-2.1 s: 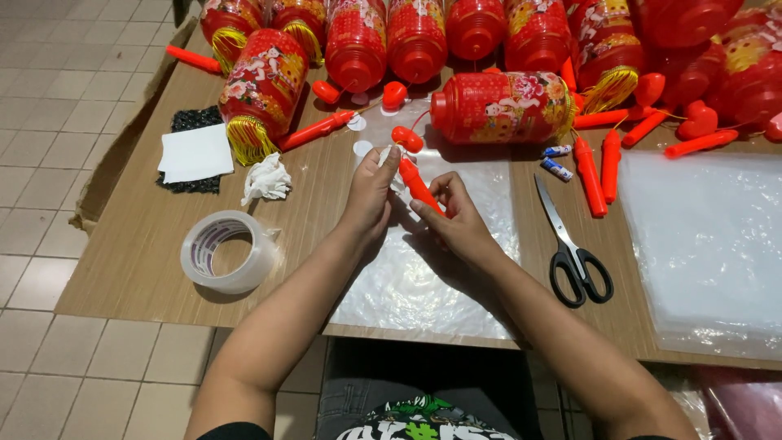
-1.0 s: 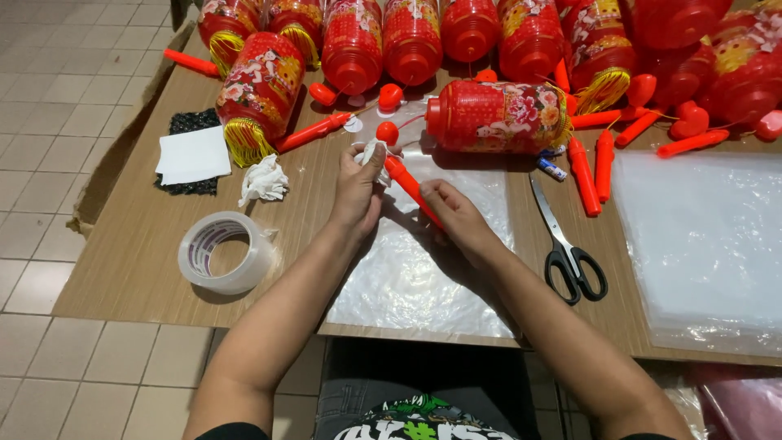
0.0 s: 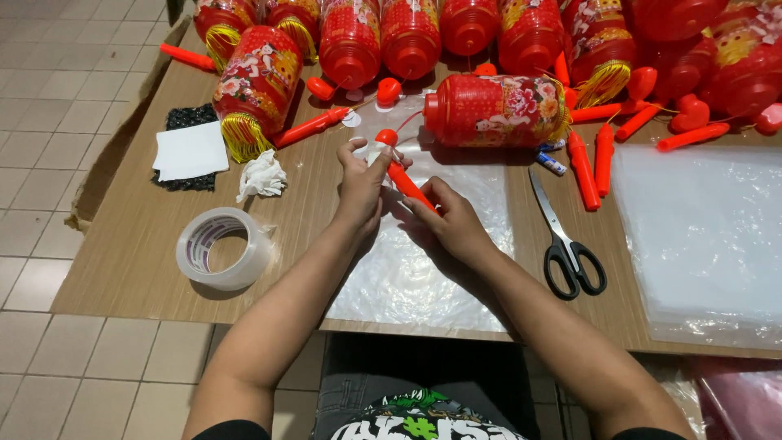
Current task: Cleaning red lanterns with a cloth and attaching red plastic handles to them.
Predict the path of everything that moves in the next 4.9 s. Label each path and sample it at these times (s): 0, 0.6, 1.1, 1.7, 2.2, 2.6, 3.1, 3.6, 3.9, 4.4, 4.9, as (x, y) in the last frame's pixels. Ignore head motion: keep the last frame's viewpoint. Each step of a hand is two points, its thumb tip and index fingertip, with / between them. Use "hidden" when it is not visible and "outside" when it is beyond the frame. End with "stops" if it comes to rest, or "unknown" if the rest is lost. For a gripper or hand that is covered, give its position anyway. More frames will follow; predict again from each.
red plastic handle tube: (414, 193) (420, 197) (430, 170) (424, 179) (426, 178) (429, 173) (430, 173) (429, 182) (435, 183) (441, 187) (436, 170)
crumpled white wiping tissue: (375, 154) (386, 150) (379, 147) (377, 153) (398, 161) (394, 159) (389, 156) (404, 165) (419, 169) (444, 175) hidden
red handle cap: (395, 170) (401, 163) (412, 137) (399, 150) (401, 148) (405, 143) (405, 143) hidden hidden hidden hidden
left hand: (388, 148)/(362, 139) (394, 145)/(373, 134) (377, 143)/(361, 136) (393, 152)/(389, 144) (412, 159)/(411, 157) (414, 158)/(414, 153) (416, 163)/(415, 157) (418, 162)/(409, 160) (426, 178)/(431, 166) (441, 187)/(447, 175) (422, 168)/(426, 158)
right hand: (408, 202)/(416, 203) (422, 183)/(410, 199) (427, 180)/(430, 176) (416, 188)/(425, 180) (420, 185)/(426, 183) (429, 179)/(432, 180) (424, 183)/(431, 177) (419, 193)/(432, 174) (426, 190)/(438, 173) (436, 192)/(456, 164) (429, 178)/(453, 162)

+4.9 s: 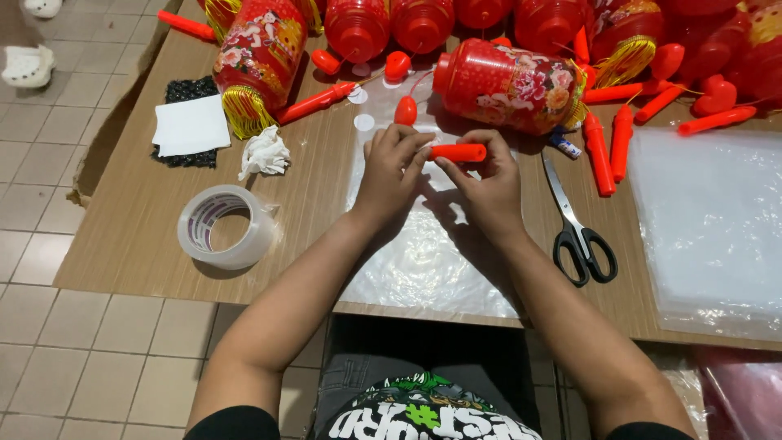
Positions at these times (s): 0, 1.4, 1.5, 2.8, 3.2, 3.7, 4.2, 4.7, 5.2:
red plastic handle tube: (445, 152) (422, 145) (437, 163) (440, 155) (436, 141) (442, 138) (436, 143) (436, 152) (438, 153)
crumpled white wiping tissue: hidden (453, 157) (442, 150) (413, 140) (381, 120) (373, 111) (385, 122) (384, 136) (389, 131)
red plastic heart ornament: (406, 111) hidden hidden hidden (463, 183) (464, 180) hidden hidden hidden
red handle cap: hidden (461, 180) (458, 181) (471, 161) (485, 155) (486, 162) hidden hidden hidden
left hand: (430, 149)/(435, 139) (450, 174)/(454, 159) (440, 162)/(441, 148) (419, 142)/(418, 134) (372, 114)/(386, 112) (363, 114)/(369, 95) (386, 123)/(391, 105) (392, 131)/(394, 120) (395, 130)/(398, 117)
right hand: (437, 160)/(462, 144) (450, 185)/(458, 145) (443, 184)/(455, 148) (438, 169)/(462, 149) (455, 150)/(476, 138) (449, 149)/(462, 144) (440, 164)/(449, 144) (436, 172)/(445, 147) (436, 167)/(442, 153)

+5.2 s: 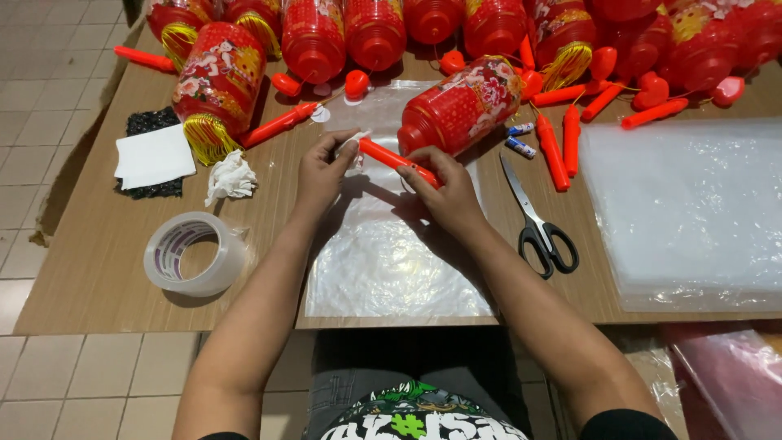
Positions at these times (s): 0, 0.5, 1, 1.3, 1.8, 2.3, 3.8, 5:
red plastic handle tube: (398, 163) (396, 164) (400, 159) (397, 173) (395, 166) (407, 173) (408, 130) (421, 156)
crumpled white wiping tissue: (352, 145) (352, 147) (344, 139) (355, 151) (247, 124) hidden (363, 148) (291, 161)
left hand: (356, 143)/(359, 131) (361, 147)/(363, 135) (347, 139)/(350, 127) (365, 146)/(367, 136) (255, 114)/(205, 102) (394, 165)/(395, 150) (372, 155)/(368, 143) (392, 173)/(392, 147)
right hand: (398, 176)/(402, 162) (399, 175)/(404, 164) (399, 174)/(407, 157) (393, 185)/(400, 166) (396, 185)/(401, 161) (406, 188)/(408, 167) (433, 145)/(421, 139) (424, 146)/(415, 153)

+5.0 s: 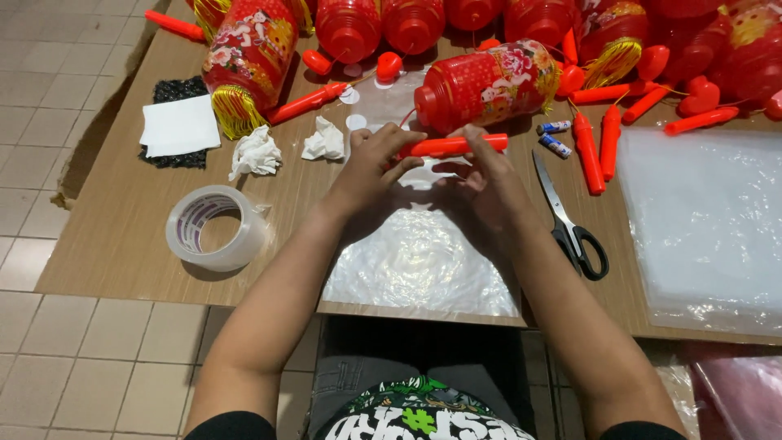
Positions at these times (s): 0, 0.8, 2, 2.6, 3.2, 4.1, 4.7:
red plastic handle tube: (455, 145) (425, 152) (431, 153) (437, 145) (443, 149) (555, 127) (535, 124)
red handle cap: (404, 149) (383, 143) (391, 149) (395, 140) (403, 144) (440, 203) (440, 203)
left hand: (422, 161)/(423, 134) (401, 137)/(387, 149) (401, 129)/(389, 162) (403, 132)/(394, 147) (412, 144)/(408, 136) (430, 176)/(429, 163) (376, 120)/(348, 72)
right hand: (461, 134)/(449, 141) (445, 151)/(441, 152) (444, 169)/(448, 149) (436, 160)/(444, 141) (449, 159)/(456, 145) (548, 147)/(564, 126) (547, 130)/(546, 126)

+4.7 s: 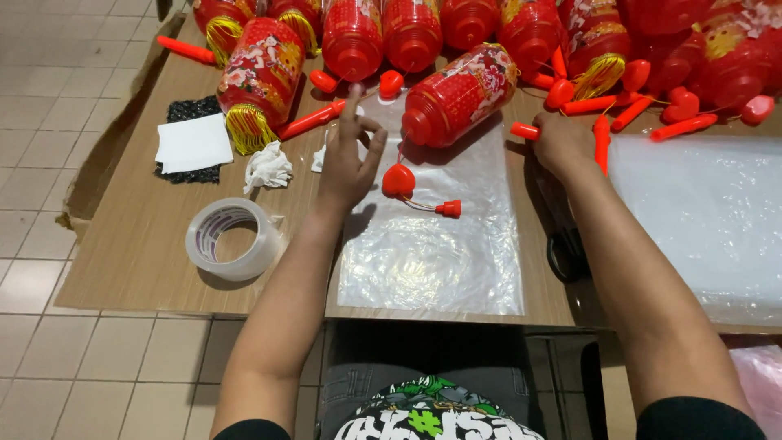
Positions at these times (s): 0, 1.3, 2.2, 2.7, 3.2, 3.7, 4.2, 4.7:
red plastic handle tube: (529, 132) (472, 161) (456, 165) (448, 161) (443, 164) (434, 166) (434, 172) (496, 151)
blue and white battery: hidden (426, 148) (403, 135) (415, 153) hidden hidden hidden hidden
blue and white battery: hidden (448, 158) (413, 176) (411, 189) (409, 184) (373, 150) (407, 165) hidden
left hand: (385, 131)/(358, 87) (424, 144)/(427, 144) (406, 136)/(403, 135) (423, 148)/(411, 158) (423, 154)/(398, 135) (363, 123)/(327, 94) (424, 168)/(397, 115) (456, 220)/(456, 198)
right hand: (541, 137)/(540, 134) (447, 150)/(450, 148) (428, 162)/(434, 156) (436, 175)/(439, 159) (437, 178)/(440, 164) (422, 179)/(432, 166) (416, 179)/(423, 172) (515, 111)/(483, 157)

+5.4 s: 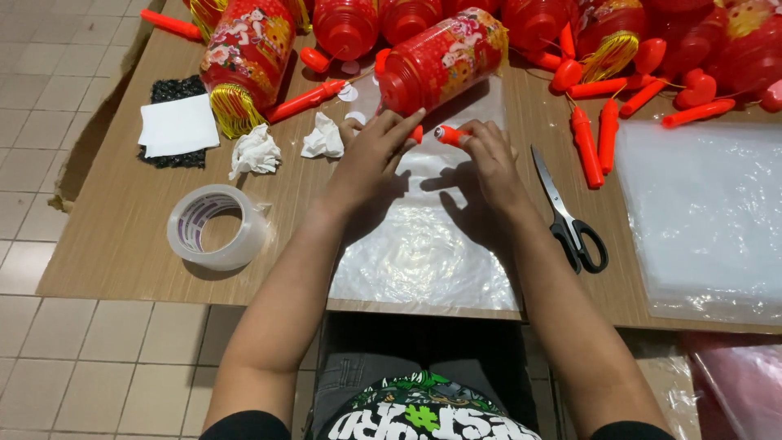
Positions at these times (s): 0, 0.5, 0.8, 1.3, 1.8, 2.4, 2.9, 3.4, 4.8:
red plastic handle tube: (457, 138) (447, 146) (445, 146) (438, 148) (437, 148) (436, 147) (442, 144) (436, 147) (441, 154)
red handle cap: (415, 133) (416, 143) (412, 143) (409, 147) (405, 145) stops
left hand: (419, 144)/(427, 111) (424, 148)/(416, 137) (420, 145)/(412, 140) (413, 132)/(407, 153) (407, 127)/(402, 157) (406, 126)/(402, 150) (418, 134)/(418, 121) (411, 127)/(400, 159) (419, 156)/(423, 136)
right hand: (467, 134)/(456, 145) (441, 150)/(442, 143) (439, 152)/(441, 142) (433, 159)/(438, 142) (427, 161)/(432, 141) (427, 160)/(430, 138) (427, 154)/(436, 134) (427, 159)/(432, 137) (438, 174)/(452, 149)

